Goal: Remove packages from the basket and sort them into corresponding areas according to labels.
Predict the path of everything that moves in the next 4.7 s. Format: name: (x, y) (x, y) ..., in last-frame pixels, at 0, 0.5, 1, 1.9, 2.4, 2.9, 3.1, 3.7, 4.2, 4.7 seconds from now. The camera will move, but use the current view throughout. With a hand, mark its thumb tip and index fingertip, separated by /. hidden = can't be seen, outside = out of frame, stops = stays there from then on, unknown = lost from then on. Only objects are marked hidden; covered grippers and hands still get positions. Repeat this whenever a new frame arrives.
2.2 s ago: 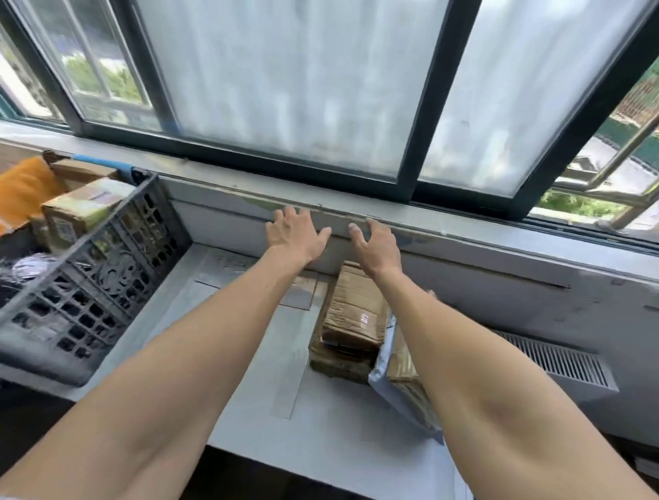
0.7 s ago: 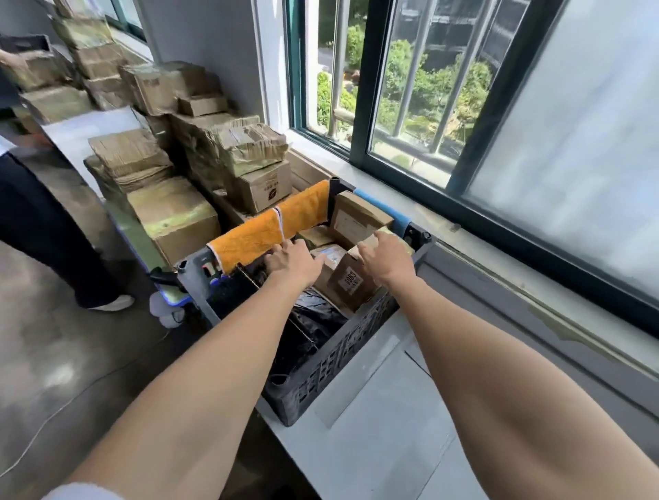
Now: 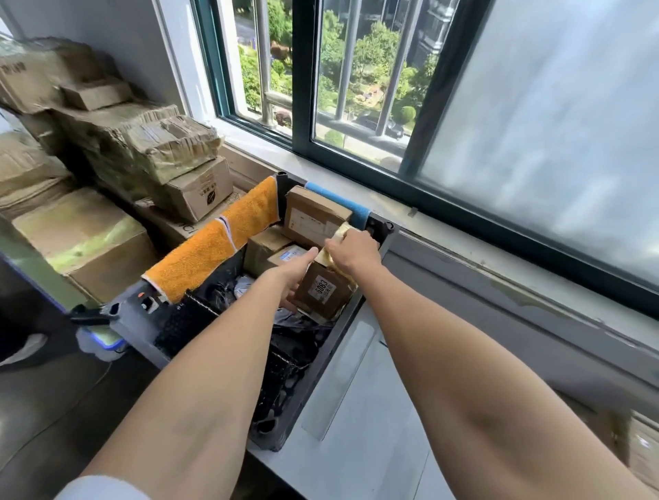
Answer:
yellow-taped cardboard box: (327, 280) (314, 258) (366, 215) (494, 262) (480, 280) (491, 316) (501, 300) (486, 274) (523, 297) (631, 328)
left hand: (320, 246)/(318, 285) (302, 234)/(304, 249) (345, 188)/(357, 207) (485, 241)/(479, 231) (476, 261)/(485, 254) (514, 291)/(528, 290) (512, 279)/(503, 215) (491, 247)/(472, 240) (512, 283)/(505, 270) (618, 312)/(600, 294)
right hand: (330, 237)/(345, 241) (321, 218)/(331, 222) (382, 215)/(379, 212) (496, 265)/(515, 254) (561, 271)/(512, 284) (510, 302)/(478, 317) (513, 308)/(484, 316) (505, 287)/(515, 277) (542, 305)/(539, 297) (658, 333)/(657, 333)

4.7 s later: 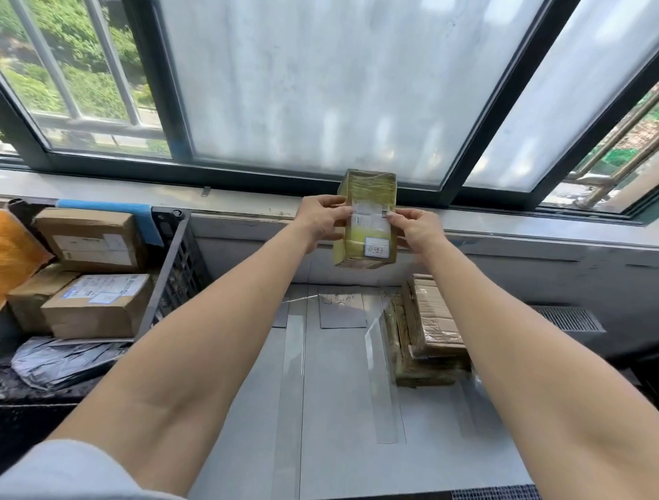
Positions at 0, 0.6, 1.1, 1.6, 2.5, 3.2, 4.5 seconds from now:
yellow-taped cardboard box: (368, 220) (473, 389) (448, 441) (454, 415) (460, 418) stops
brown box with wide white label: (98, 304) (98, 304) (98, 304) (98, 304) (98, 304) (98, 304) (85, 306)
left hand: (354, 212)/(347, 204) (462, 358)/(448, 365) (450, 443)/(440, 444) (467, 417)/(468, 416) (442, 395)/(430, 391) (327, 285)/(307, 266) (43, 308)/(31, 310)
right hand: (386, 215)/(387, 216) (500, 370)/(494, 375) (487, 448)/(484, 444) (494, 416)/(490, 410) (520, 405)/(513, 405) (354, 297)/(362, 284) (114, 300)/(133, 295)

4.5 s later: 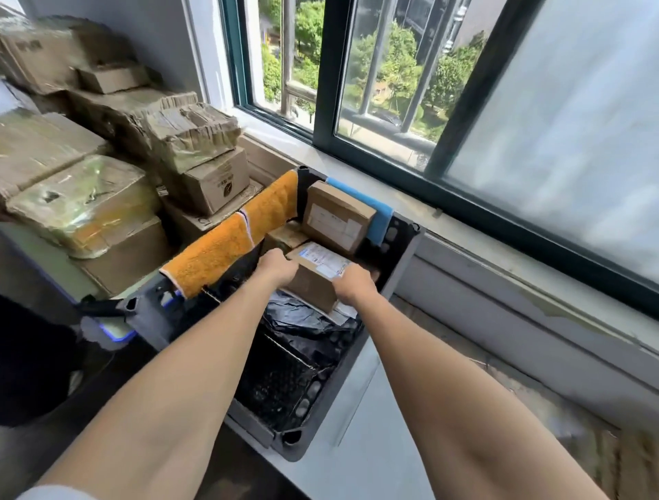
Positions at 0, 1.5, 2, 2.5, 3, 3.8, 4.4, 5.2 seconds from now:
brown box with wide white label: (317, 273) (376, 222) (465, 235) (533, 291) (538, 417) (506, 408) (495, 400) (495, 400)
left hand: (293, 260)/(281, 255) (355, 201)/(366, 204) (434, 229)/(433, 221) (495, 289)/(488, 267) (518, 402)/(524, 396) (501, 392)/(492, 384) (495, 260)/(497, 254) (319, 207)/(314, 205)
right hand: (338, 279)/(347, 280) (406, 203)/(397, 217) (502, 241)/(509, 236) (580, 296)/(575, 288) (574, 429)/(566, 426) (539, 427)/(533, 418) (513, 280)/(516, 270) (336, 221)/(347, 205)

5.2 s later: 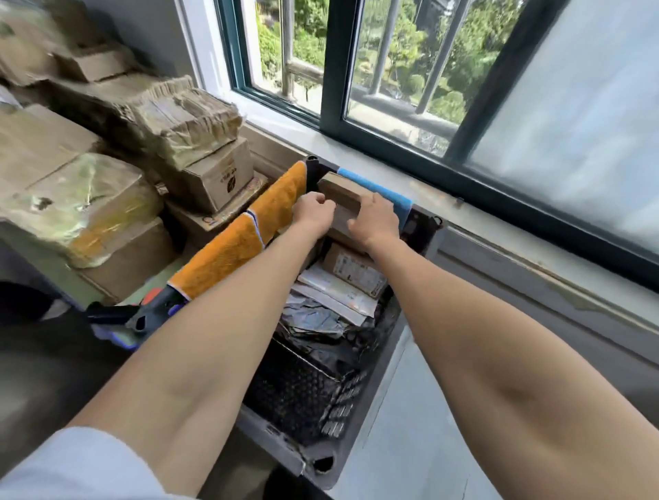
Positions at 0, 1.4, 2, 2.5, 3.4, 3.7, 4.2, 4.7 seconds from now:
flat brown box with narrow white label: (345, 203) (423, 201) (589, 433) (524, 485) (514, 475) stops
taped brown box with blue-marked label: (291, 241) (291, 241) (291, 241) (291, 241) (291, 241) (291, 241) (291, 241) (307, 236)
left hand: (332, 204)/(326, 200) (392, 202)/(383, 191) (562, 411)/(540, 405) (520, 463)/(486, 450) (550, 340)/(541, 343) (520, 265)/(517, 253) (332, 237)/(330, 228) (312, 246)/(281, 224)
right hand: (351, 218)/(362, 199) (456, 225)/(468, 214) (639, 467)/(629, 464) outside (579, 361)/(570, 356) (544, 292)/(547, 286) (387, 227)/(388, 216) (323, 257)/(323, 248)

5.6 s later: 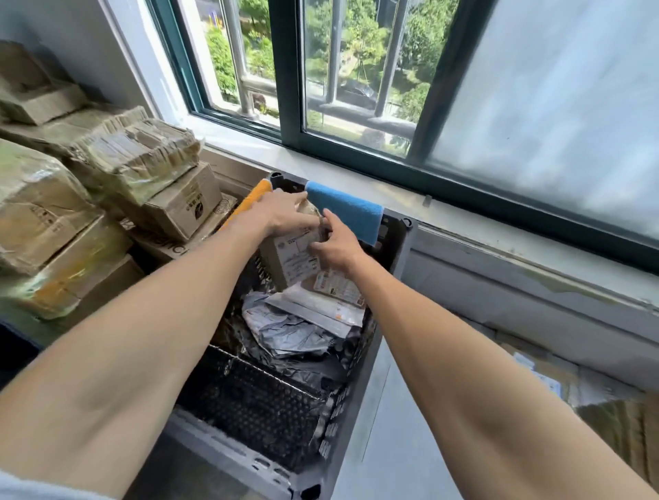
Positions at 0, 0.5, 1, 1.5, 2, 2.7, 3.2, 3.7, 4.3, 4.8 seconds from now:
taped brown box with blue-marked label: (292, 250) (337, 256) (435, 247) (495, 244) (484, 282) (620, 321) outside outside outside outside
left hand: (320, 222)/(303, 192) (372, 221)/(359, 227) (479, 212)/(469, 223) (498, 261)/(481, 269) (487, 310)/(480, 287) (618, 373)/(614, 338) outside outside outside unknown
right hand: (308, 247)/(320, 214) (366, 249)/(357, 238) (508, 235)/(483, 241) (572, 251)/(573, 254) (548, 278)/(548, 272) outside outside outside outside outside

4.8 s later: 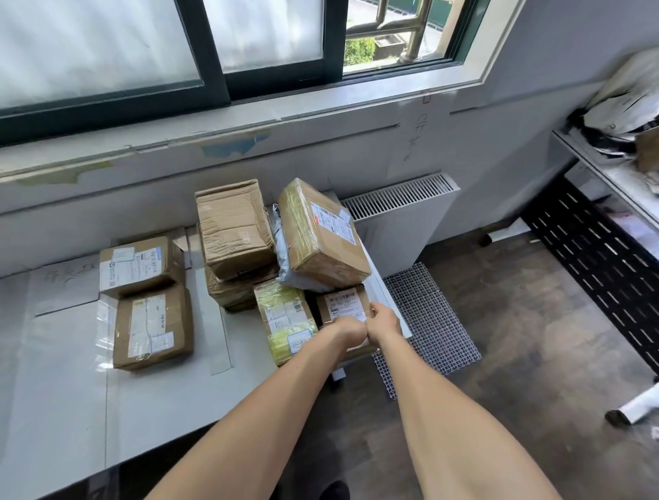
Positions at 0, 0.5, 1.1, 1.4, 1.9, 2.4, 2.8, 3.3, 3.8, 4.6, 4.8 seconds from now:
right hand: (374, 321)/(368, 310) (381, 316)/(382, 297) (314, 232)/(326, 232) (172, 214)/(208, 220) outside outside outside outside outside outside outside

